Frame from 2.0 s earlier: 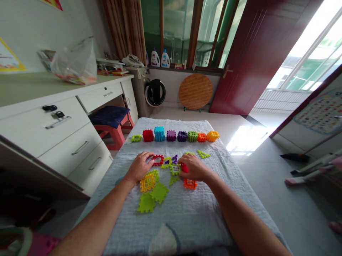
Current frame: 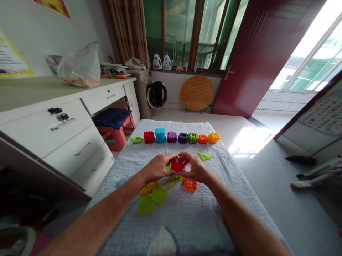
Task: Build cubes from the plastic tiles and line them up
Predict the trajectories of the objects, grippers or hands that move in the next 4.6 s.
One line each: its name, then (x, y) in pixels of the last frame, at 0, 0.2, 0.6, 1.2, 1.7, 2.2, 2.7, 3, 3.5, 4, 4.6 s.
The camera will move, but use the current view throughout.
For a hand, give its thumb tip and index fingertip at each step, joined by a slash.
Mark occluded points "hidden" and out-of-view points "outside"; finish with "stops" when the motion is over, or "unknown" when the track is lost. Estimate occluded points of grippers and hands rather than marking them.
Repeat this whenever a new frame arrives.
solid red square tile: (177, 164) (178, 165) (157, 145) (147, 130) (149, 133) stops
orange window tile: (190, 184) (190, 184) (190, 184) (190, 184) (190, 184) (192, 177) (195, 172) (194, 171) (221, 137) (216, 135) (217, 137)
left hand: (178, 173)/(182, 159) (177, 174)/(182, 160) (156, 151)/(159, 139) (143, 136)/(150, 129) (147, 136)/(151, 127) (156, 167)/(162, 159) (156, 161)/(158, 157) (155, 165)/(158, 156) (157, 167)/(160, 157) stops
right hand: (177, 174)/(178, 157) (178, 173)/(178, 159) (196, 153)/(196, 149) (199, 153)/(197, 152) (192, 166)/(193, 164) (193, 184)/(190, 175) (198, 169)/(199, 166) (194, 177)/(196, 169) (220, 143)/(217, 135) (218, 139)/(214, 132) (216, 144)/(214, 136)

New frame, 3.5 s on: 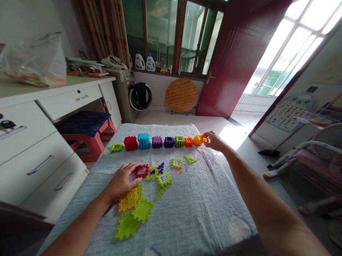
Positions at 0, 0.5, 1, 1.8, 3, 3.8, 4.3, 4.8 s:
red square frame tile: (142, 171) (142, 171) (142, 171) (142, 171) (139, 169) (128, 137) stops
left hand: (141, 178)/(143, 165) (141, 177)/(143, 166) (141, 176)/(142, 165) (141, 176)/(142, 166) (139, 175)/(138, 163) (127, 142)/(128, 135) (126, 151)/(130, 145) (125, 203)/(129, 198)
right hand: (205, 145)/(202, 137) (203, 141)/(199, 134) (201, 146)/(199, 138) (202, 139)/(198, 132) (179, 172)/(176, 170) (177, 169)/(176, 167) stops

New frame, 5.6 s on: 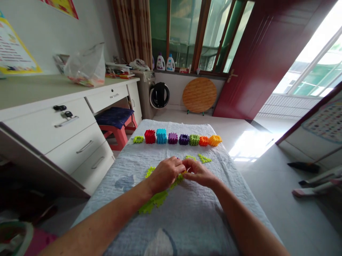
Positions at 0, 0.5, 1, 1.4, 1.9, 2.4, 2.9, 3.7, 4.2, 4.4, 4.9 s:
yellow lattice tile: (184, 172) (222, 137) (224, 151) (222, 153) (219, 157) (219, 136) (216, 137) (216, 137) hidden hidden hidden
green tile with white window: (177, 173) (177, 173) (177, 173) (177, 173) (177, 173) (177, 173) (177, 173) (177, 173) (177, 173) (177, 173) (189, 158)
left hand: (180, 173)/(183, 173) (151, 162)/(153, 157) (151, 161)/(152, 157) (151, 162)/(153, 157) (152, 162)/(153, 158) (152, 162)/(153, 158) (151, 162)/(152, 158) (153, 170)/(155, 163) (153, 168)/(155, 161) (152, 167)/(154, 161) (152, 165)/(154, 161)
right hand: (182, 177)/(180, 170) (223, 139)/(218, 133) (224, 152)/(224, 148) (223, 149)/(219, 149) (226, 164)/(215, 154) (221, 141)/(218, 134) (220, 140)/(217, 131) (189, 164)/(188, 158) (188, 165)/(187, 156) (184, 170)/(181, 161) (187, 163)/(188, 154)

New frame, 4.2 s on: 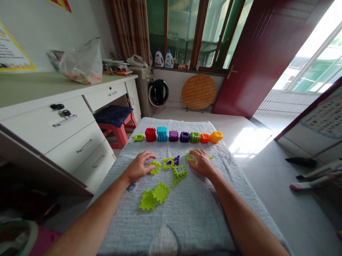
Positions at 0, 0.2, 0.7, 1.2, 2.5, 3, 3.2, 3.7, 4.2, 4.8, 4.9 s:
green tile with white window: (180, 170) (180, 170) (190, 155) (191, 156) (180, 160) (168, 156) (138, 140) (139, 135) stops
green tile with white window: (190, 157) (190, 157) (191, 158) (192, 158) (180, 162) (168, 158) (138, 141) (139, 137) (139, 137) hidden hidden
left hand: (155, 166)/(156, 159) (154, 165)/(156, 159) (154, 162)/(156, 159) (154, 163)/(156, 159) (179, 169)/(182, 157) (164, 162)/(170, 151) (137, 146)/(140, 138) (135, 140)/(140, 134) (136, 139)/(141, 125) (155, 165)/(158, 163) (155, 161)/(158, 161)
right hand: (190, 162)/(189, 153) (186, 167)/(183, 158) (188, 160)/(190, 151) (190, 162)/(190, 152) (183, 167)/(182, 148) (183, 166)/(185, 147) (190, 159)/(190, 147) (191, 161)/(188, 151) (190, 162)/(187, 152) (190, 163)/(186, 155) (190, 162)/(187, 155)

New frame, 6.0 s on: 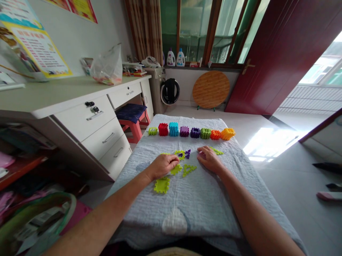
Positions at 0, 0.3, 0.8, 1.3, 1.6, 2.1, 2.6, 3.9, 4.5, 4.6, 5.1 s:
green lattice tile: hidden hidden (165, 158) (165, 158) (165, 158) (165, 158) (165, 158) (164, 169) (176, 164) (177, 165) (172, 144)
solid green square tile: (175, 169) (176, 166) (176, 167) (176, 167) (176, 167) (176, 167) (176, 167) (176, 167) (178, 167) (178, 167) (173, 146)
solid green square tile: (162, 185) (162, 185) (162, 179) (162, 173) (163, 173) (163, 173) (163, 173) (164, 171) (176, 166) (177, 166) (172, 145)
green square frame tile: (180, 154) (180, 154) (180, 154) (180, 154) (182, 154) (174, 144) (170, 147) stops
left hand: (179, 162)/(179, 166) (176, 161)/(181, 155) (163, 183)/(165, 182) (168, 164)/(169, 154) (184, 161)/(182, 155) (173, 141)/(174, 141) (164, 154)/(167, 152) (162, 176)/(165, 166) (178, 171)/(175, 164) (178, 171)/(174, 164) (173, 149)/(169, 142)

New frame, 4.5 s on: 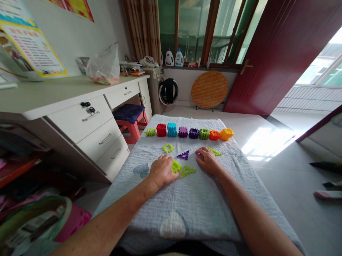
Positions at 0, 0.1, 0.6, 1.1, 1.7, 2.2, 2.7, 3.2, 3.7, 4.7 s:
green lattice tile: (175, 166) (175, 167) (170, 145) (171, 145) (167, 145) (151, 127) stops
solid green square tile: (176, 169) (176, 169) (171, 147) (172, 147) (168, 148) (152, 130) (152, 129) hidden hidden hidden
solid green square tile: (175, 168) (175, 168) (170, 146) (172, 146) (168, 147) (152, 129) (152, 129) hidden hidden hidden
green square frame tile: (168, 149) (168, 149) (170, 149) (172, 149) (168, 149) (152, 131) (152, 131) hidden hidden hidden
green triangle tile: (215, 152) (215, 152) (215, 152) (215, 152) (215, 152) (215, 152) (215, 152) (215, 152) (215, 152) (196, 157)
left hand: (177, 173)/(173, 166) (176, 173)/(173, 166) (171, 150)/(168, 143) (171, 153)/(168, 146) (167, 152)/(164, 147) (150, 133)/(152, 128) (150, 132)/(152, 129) (149, 134)/(154, 123) (173, 152)/(176, 150) (181, 169)/(185, 167)
right hand: (198, 158)/(195, 154) (198, 158)/(195, 154) (198, 158)/(195, 154) (198, 158)/(195, 154) (198, 157)/(195, 154) (198, 157)/(194, 154) (198, 157)/(194, 154) (198, 157)/(194, 154) (220, 144)/(214, 142) (199, 161)/(195, 158)

